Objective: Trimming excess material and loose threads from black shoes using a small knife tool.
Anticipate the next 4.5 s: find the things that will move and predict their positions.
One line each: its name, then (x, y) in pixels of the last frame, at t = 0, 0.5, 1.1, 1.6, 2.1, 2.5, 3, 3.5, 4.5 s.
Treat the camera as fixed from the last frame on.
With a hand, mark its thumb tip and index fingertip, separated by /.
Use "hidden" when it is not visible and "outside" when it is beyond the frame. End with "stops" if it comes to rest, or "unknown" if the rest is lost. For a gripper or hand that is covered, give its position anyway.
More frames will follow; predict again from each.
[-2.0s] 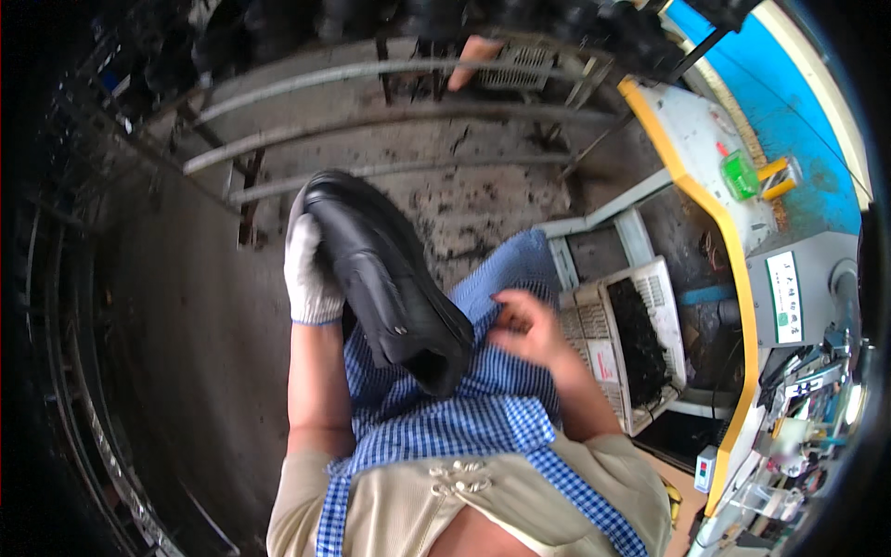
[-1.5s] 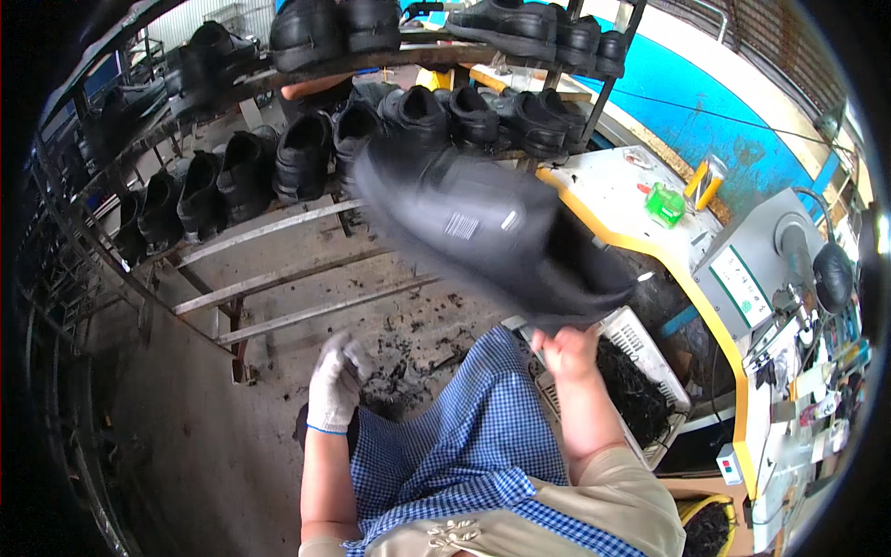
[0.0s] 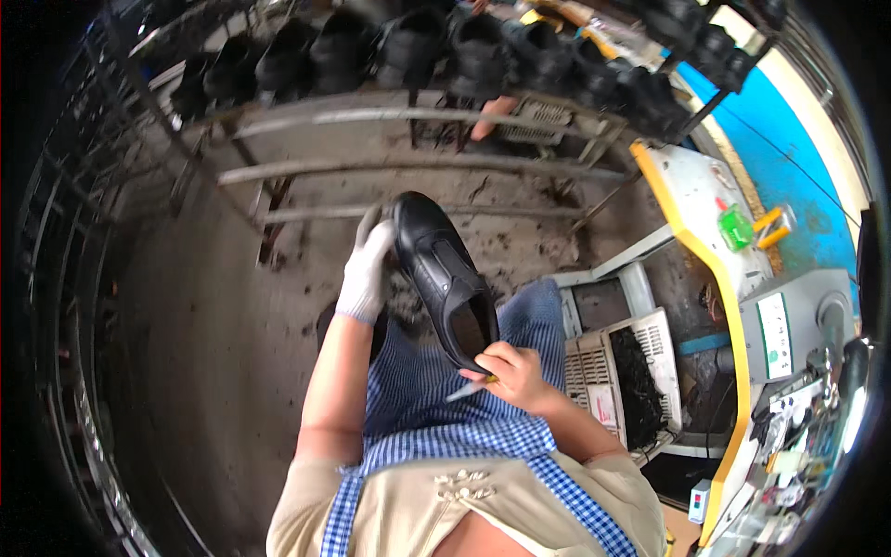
black leather shoe: (444, 281) (431, 340) (437, 389) (448, 383) (419, 298) (477, 281) (455, 304) (439, 293) (439, 273)
small yellow-handled knife: (477, 386) (491, 299) (484, 369) (503, 328) (510, 363) (545, 283) (516, 313) (481, 335) (536, 318)
left hand: (393, 234)/(384, 218) (419, 310)/(415, 263) (456, 370)/(460, 319) (454, 363)/(460, 318) (341, 256)/(369, 243) (424, 321)/(437, 315) (440, 304)/(455, 289) (470, 318)/(465, 302) (421, 280)/(429, 260)
right hand: (466, 373)/(485, 361) (494, 317)/(488, 303) (507, 358)/(505, 347) (502, 343)/(504, 331) (479, 380)/(505, 306) (493, 304)/(535, 239) (474, 336)/(487, 260) (502, 317)/(501, 305) (503, 330)/(513, 320)

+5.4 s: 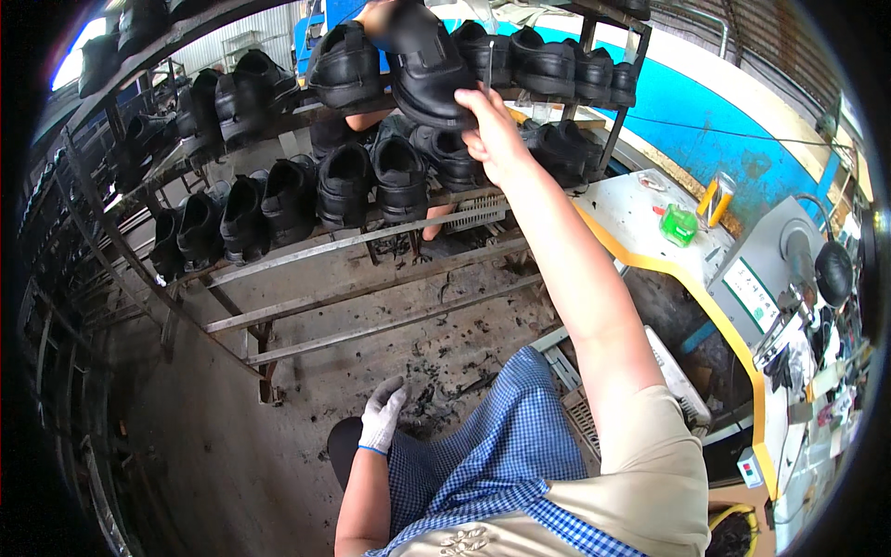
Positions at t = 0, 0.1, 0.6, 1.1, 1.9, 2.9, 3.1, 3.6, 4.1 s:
black leather shoe: (345, 67) (345, 67) (335, 66) (421, 226) (420, 414) (415, 376) (420, 396) (423, 450) (437, 471)
small yellow-handled knife: (489, 75) (486, 65) (517, 147) (550, 272) (469, 431) hidden hidden hidden (477, 452)
left hand: (399, 392)/(400, 382) (401, 394)/(402, 383) (401, 395)/(403, 388) (354, 397)/(345, 382) (443, 426)/(437, 406) (483, 472)/(473, 450) (391, 414)/(352, 382) (437, 439)/(415, 396) (466, 457)/(455, 413)
right hand: (459, 96)/(456, 92) (461, 70)/(452, 79) (319, 107)/(394, 49) (492, 265)/(527, 194) (466, 420)/(454, 402) (485, 401)/(457, 404) (494, 413)/(460, 424) (466, 411)/(455, 400) (488, 432)/(489, 424)

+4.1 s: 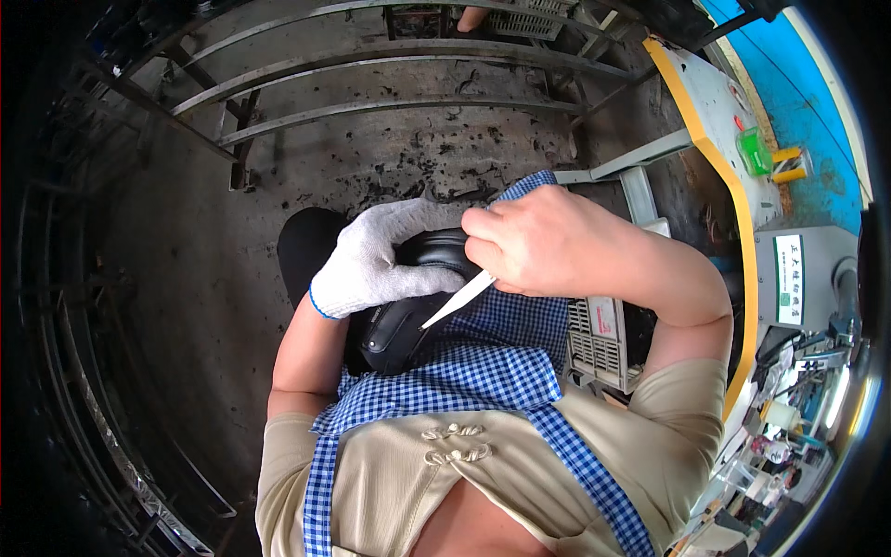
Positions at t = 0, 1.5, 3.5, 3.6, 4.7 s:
black leather shoe: (414, 304) (479, 50) hidden hidden hidden
black leather shoe: hidden hidden (407, 189) (408, 190) (339, 171)
small yellow-handled knife: (473, 288) (660, 151) (481, 173) (481, 174) hidden
left hand: (457, 291)/(457, 221) (315, 159)/(338, 149) (375, 187)/(410, 174) (377, 190)/(411, 175) (445, 271)/(429, 249)
right hand: (496, 264)/(502, 253) (598, 163)/(593, 103) (460, 204)/(459, 138) (458, 204)/(456, 145) (475, 206)/(446, 183)

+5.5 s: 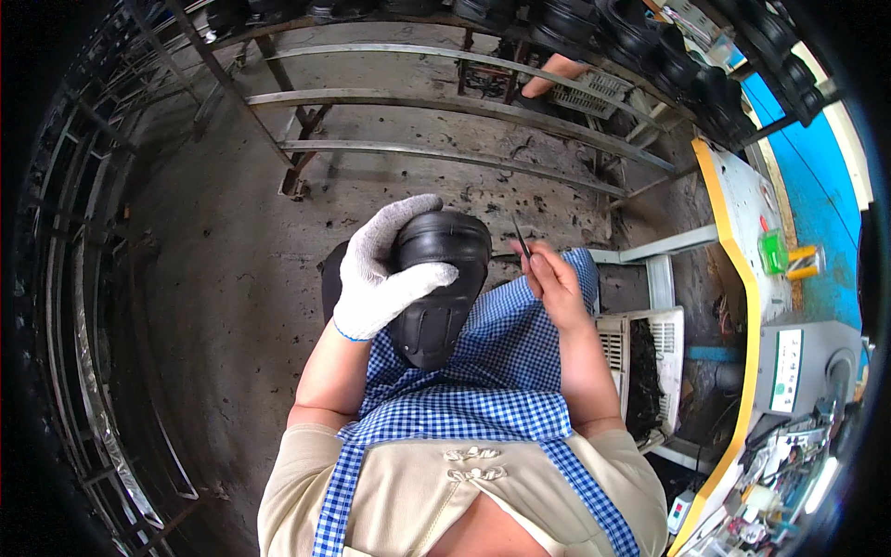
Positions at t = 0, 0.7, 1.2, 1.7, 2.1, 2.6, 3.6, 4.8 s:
black leather shoe: (436, 285) (392, 274) (452, 326) (453, 333) (453, 332) (452, 331) hidden (454, 333)
small yellow-handled knife: (523, 248) hidden hidden (517, 288) (529, 282) (530, 283) (522, 289) (513, 290)
left hand: (452, 275)/(429, 202) (308, 197)/(346, 173) (472, 311)/(457, 245) (474, 318)/(460, 250) stops
right hand: (531, 260)/(513, 249) (518, 298)/(519, 262) (522, 303)/(501, 282) (559, 309)/(531, 290) (569, 301)/(538, 286) (568, 296)/(540, 282) (559, 305)/(534, 287) (551, 307)/(527, 288)

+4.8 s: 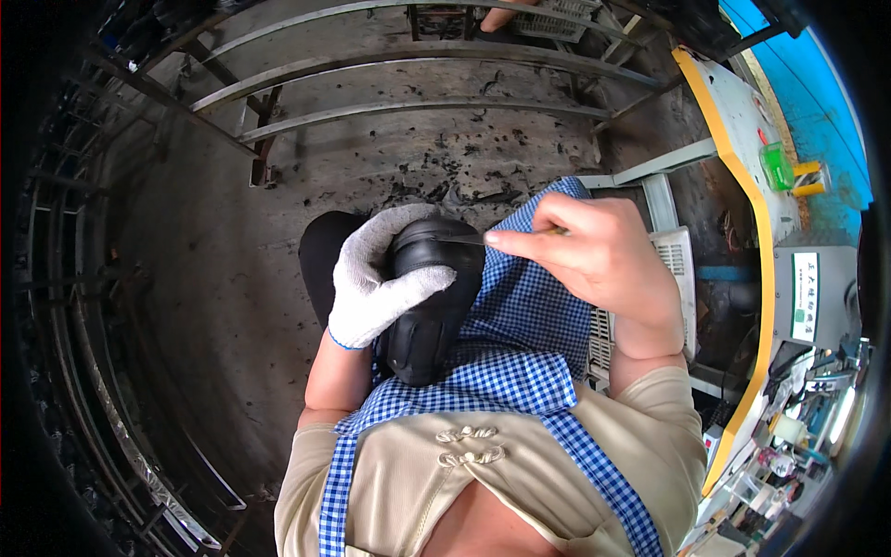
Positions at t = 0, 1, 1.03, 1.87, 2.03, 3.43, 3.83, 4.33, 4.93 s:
black leather shoe: (430, 301) (433, 302) (434, 302) (431, 300) (432, 301) (404, 219) (443, 184) hidden hidden
small yellow-handled knife: (487, 241) (500, 244) (492, 245) (510, 239) (505, 242) (541, 244) (562, 190) outside outside
left hand: (453, 283)/(428, 213) (457, 287)/(435, 219) (459, 286)/(436, 218) (453, 282)/(430, 215) (456, 285)/(432, 217) (289, 182)/(299, 157) (315, 175)/(324, 159) (361, 177)/(369, 176) (371, 185)/(378, 174)
right hand: (537, 252)/(502, 236) (548, 257)/(516, 244) (542, 256)/(511, 243) (542, 258)/(523, 240) (538, 258)/(519, 240) (488, 299)/(502, 209) (522, 227)/(514, 205) outside unknown

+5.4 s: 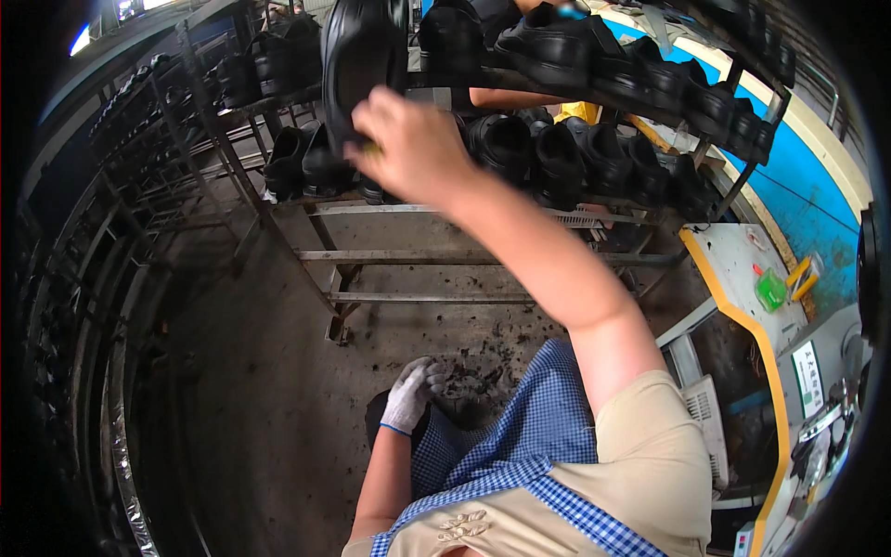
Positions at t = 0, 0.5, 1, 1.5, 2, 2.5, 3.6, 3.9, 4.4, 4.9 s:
black leather shoe: (362, 67) (425, 378) (491, 429) (443, 425) (482, 409) (472, 448) (483, 451) stops
small yellow-handled knife: (368, 150) (497, 441) (523, 386) (548, 402) (568, 402) (505, 434) (500, 447) (496, 451) (536, 380) (538, 376)
left hand: (420, 367)/(425, 362) (388, 358)/(379, 340) (488, 423)/(459, 369) (357, 400)/(382, 369) (383, 392)/(400, 379) (392, 400)/(400, 373) (411, 398)/(424, 377) (417, 397)/(428, 381) unknown
right hand: (350, 161)/(367, 131) (495, 451)/(481, 438) (504, 425)/(493, 379) (528, 436)/(516, 381) (538, 444)/(534, 379) (503, 439)/(495, 430) (513, 439)/(506, 434) (511, 441)/(510, 434) (523, 421)/(521, 418) (523, 410)/(518, 410)

